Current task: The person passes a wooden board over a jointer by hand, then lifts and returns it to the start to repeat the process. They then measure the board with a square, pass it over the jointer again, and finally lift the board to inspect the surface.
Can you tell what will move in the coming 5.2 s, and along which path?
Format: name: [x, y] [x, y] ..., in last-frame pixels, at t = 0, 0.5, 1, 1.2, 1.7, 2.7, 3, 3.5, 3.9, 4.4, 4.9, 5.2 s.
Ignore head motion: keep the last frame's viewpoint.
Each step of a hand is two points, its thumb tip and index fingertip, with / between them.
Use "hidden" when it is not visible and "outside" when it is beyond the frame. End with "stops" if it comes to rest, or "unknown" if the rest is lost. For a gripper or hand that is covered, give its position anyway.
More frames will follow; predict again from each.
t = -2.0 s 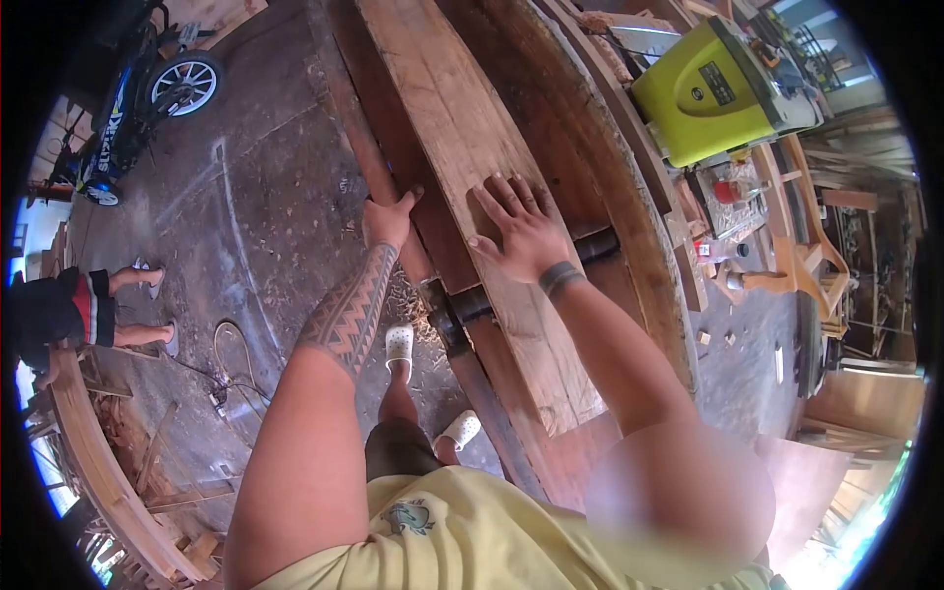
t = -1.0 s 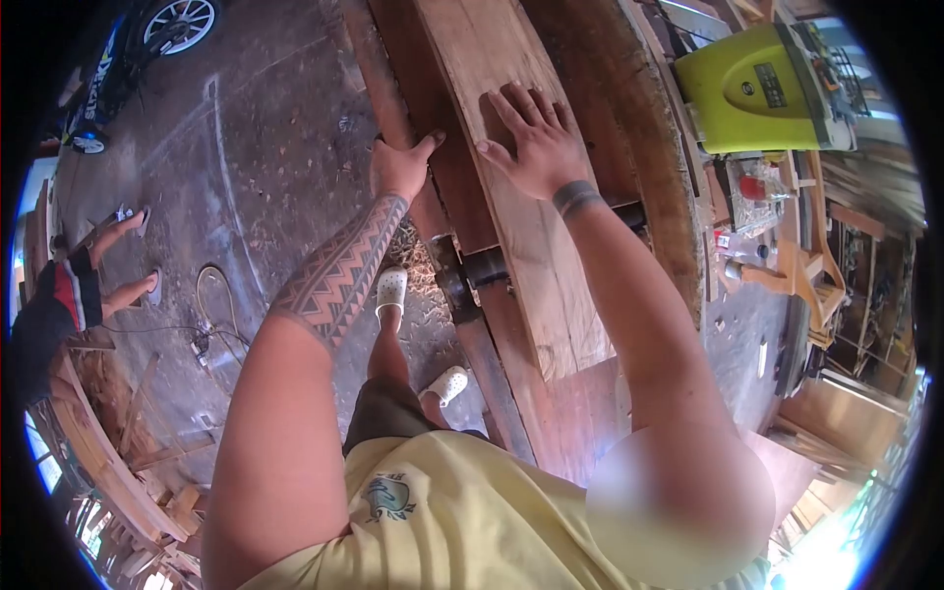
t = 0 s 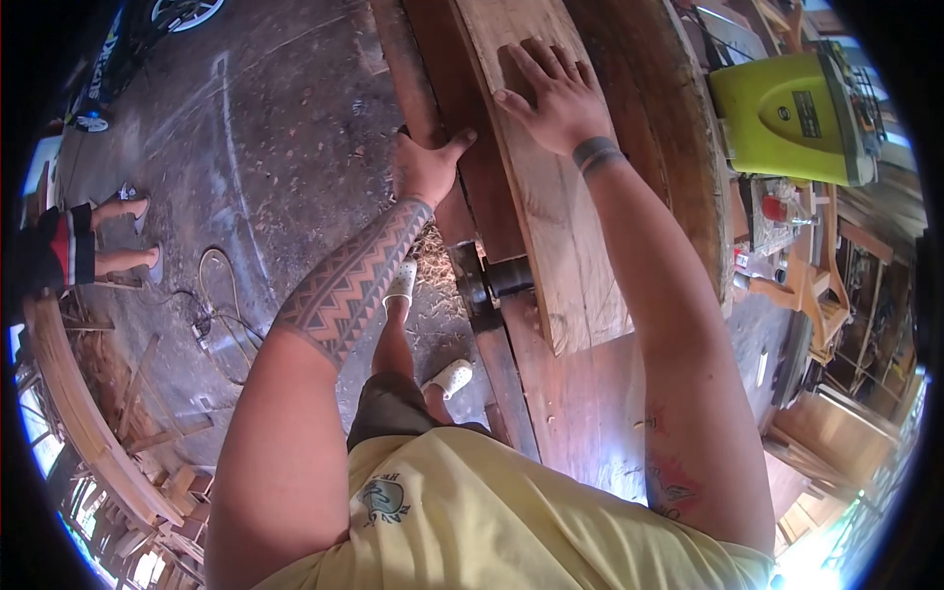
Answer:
long wooden board: [528, 52] [522, 31] [517, 26] [515, 24] [509, 17] outside outside [311, 85] [406, 492] [500, 446] [509, 480] [528, 426]
left hand: [473, 136]/[424, 134] [475, 136]/[415, 139] [473, 136]/[413, 138] [473, 137]/[413, 136] [473, 135]/[418, 135] [393, 124]/[420, 122] [317, 194]/[332, 184] [331, 402]/[337, 356] outside/[495, 585] [557, 572]/[571, 564] [573, 515]/[545, 472] [482, 467]/[431, 412]

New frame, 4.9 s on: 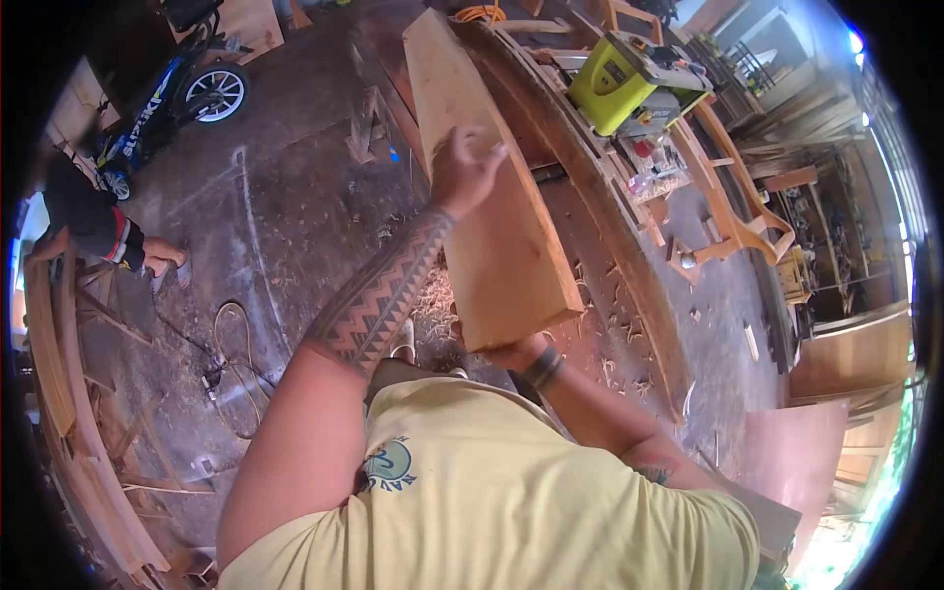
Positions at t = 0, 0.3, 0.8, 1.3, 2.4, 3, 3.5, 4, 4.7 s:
long wooden board: [475, 162] [482, 169] [499, 185] [477, 245] [508, 414] [536, 411] [515, 400] [536, 386] [539, 380]
left hand: [504, 152]/[482, 135] [472, 227]/[437, 216] [484, 265]/[482, 280] [431, 193]/[451, 210] [478, 322]/[492, 339] [480, 344]/[494, 355] [544, 442]/[527, 424] [541, 406]/[555, 395] [553, 400]/[555, 395]
right hand: [496, 293]/[467, 296] [507, 302]/[476, 305] [571, 345]/[533, 348] [559, 442]/[524, 436] [596, 560]/[612, 539] [626, 537]/[638, 516] [648, 538]/[657, 516] [643, 439]/[648, 413] [570, 368]/[587, 340]

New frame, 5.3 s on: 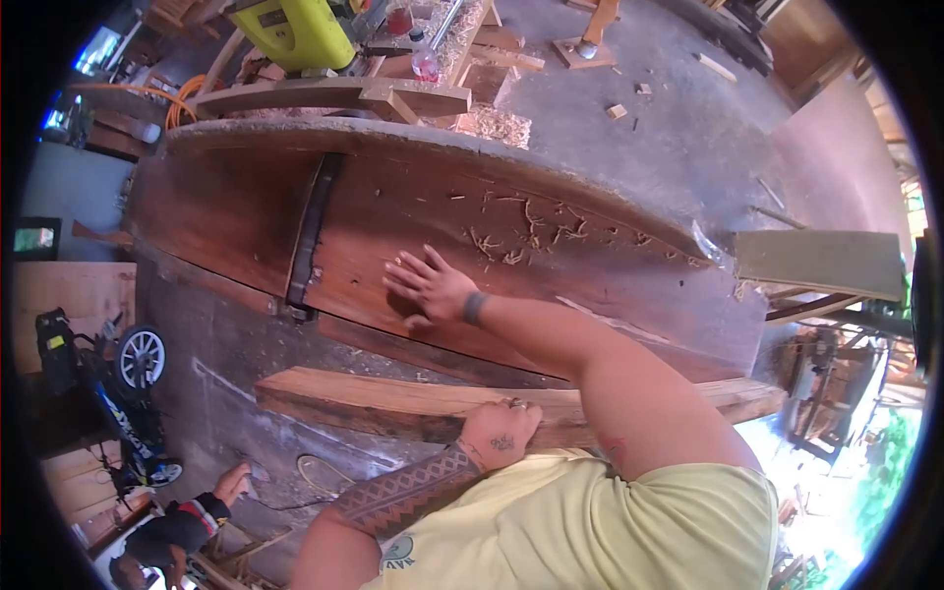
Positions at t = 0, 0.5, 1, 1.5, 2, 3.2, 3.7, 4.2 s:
long wooden board: [501, 410] [519, 414] [574, 417] [668, 416] [610, 419] [760, 396] [863, 475] [874, 465]
left hand: [521, 439]/[523, 421] [526, 446]/[528, 419] [533, 444]/[546, 409] [669, 440]/[675, 406] [681, 440]/[682, 416] [775, 430]/[776, 409] [840, 488]/[851, 466] [835, 512]/[847, 486]
right hand: [407, 328]/[387, 279] [480, 246]/[497, 194] [661, 301]/[668, 255] [767, 329]/[770, 318] [767, 422]/[767, 394] [808, 368]/[789, 372] [894, 390]/[874, 417] [884, 401]/[869, 432]

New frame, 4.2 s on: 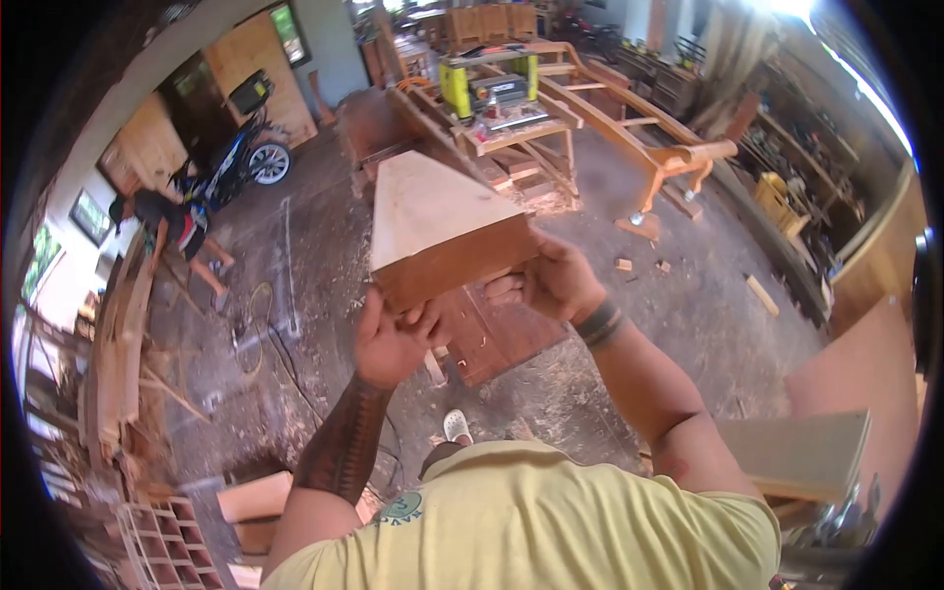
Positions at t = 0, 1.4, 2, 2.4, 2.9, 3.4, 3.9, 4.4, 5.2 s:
long wooden board: [431, 204] [439, 247] [437, 251] [446, 261] [438, 267] [438, 257] [428, 249] [423, 233] [404, 200]
left hand: [360, 286]/[408, 302] [397, 345]/[445, 366] [393, 344]/[444, 361] [467, 380]/[488, 393] [504, 297]/[462, 297] [502, 309]/[466, 313] [484, 300]/[471, 311] [473, 275]/[453, 285] [449, 234]/[432, 244]
right hand: [531, 222]/[483, 244] [537, 282]/[495, 305] [529, 286]/[489, 305] [541, 344]/[528, 340] [523, 400]/[535, 376] [516, 399]/[533, 369] [501, 385]/[517, 349] [485, 357]/[503, 320] [457, 302]/[475, 273]

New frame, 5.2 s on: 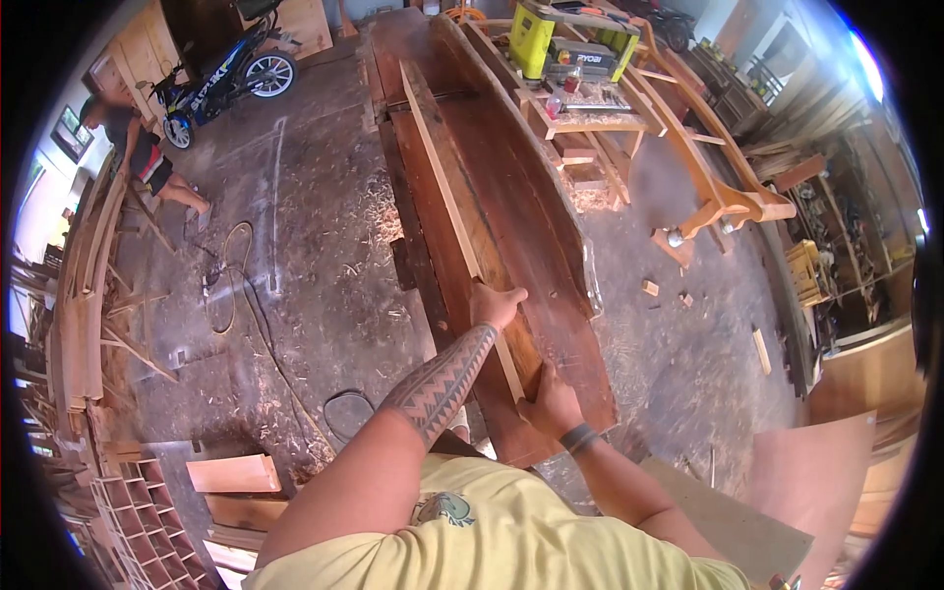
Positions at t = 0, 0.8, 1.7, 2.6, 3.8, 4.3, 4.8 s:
long wooden board: [465, 218] [445, 177] [417, 111] [399, 71] [393, 46] [389, 42] [401, 107]
left hand: [522, 291]/[489, 287] [497, 230]/[466, 232] [463, 185]/[460, 203] [428, 115]/[431, 130] [407, 147]/[387, 166] [402, 143]/[388, 157] [391, 114]/[385, 126]
right hand: [521, 400]/[549, 361] [501, 329]/[517, 303] [446, 213]/[468, 190] [420, 130]/[439, 114] [398, 72]/[415, 65] [399, 70]/[415, 64] [429, 205]/[449, 185]

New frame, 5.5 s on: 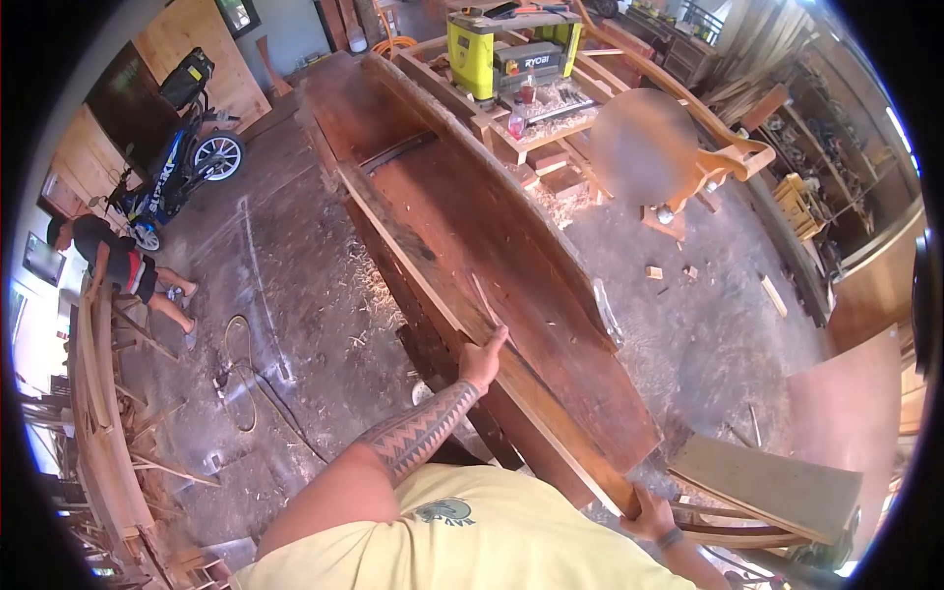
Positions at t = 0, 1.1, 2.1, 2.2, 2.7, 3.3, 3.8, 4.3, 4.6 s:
long wooden board: [465, 324] [482, 308] [486, 306] [485, 306] [482, 298] [472, 281] [463, 264] [448, 249] [442, 239]
left hand: [502, 329]/[494, 349] [497, 290]/[490, 317] [495, 282]/[481, 302] [492, 280]/[482, 300] [488, 271]/[482, 294] [480, 255]/[474, 277] [473, 239]/[462, 263] [461, 222]/[454, 249] [454, 212]/[448, 239]
right hand: [620, 523]/[631, 485] [606, 507]/[618, 465] [605, 498]/[617, 455] [605, 497]/[617, 454] [602, 489]/[615, 445] [595, 474]/[607, 429] [584, 459]/[600, 412] [573, 440]/[590, 394] [565, 427]/[582, 381]

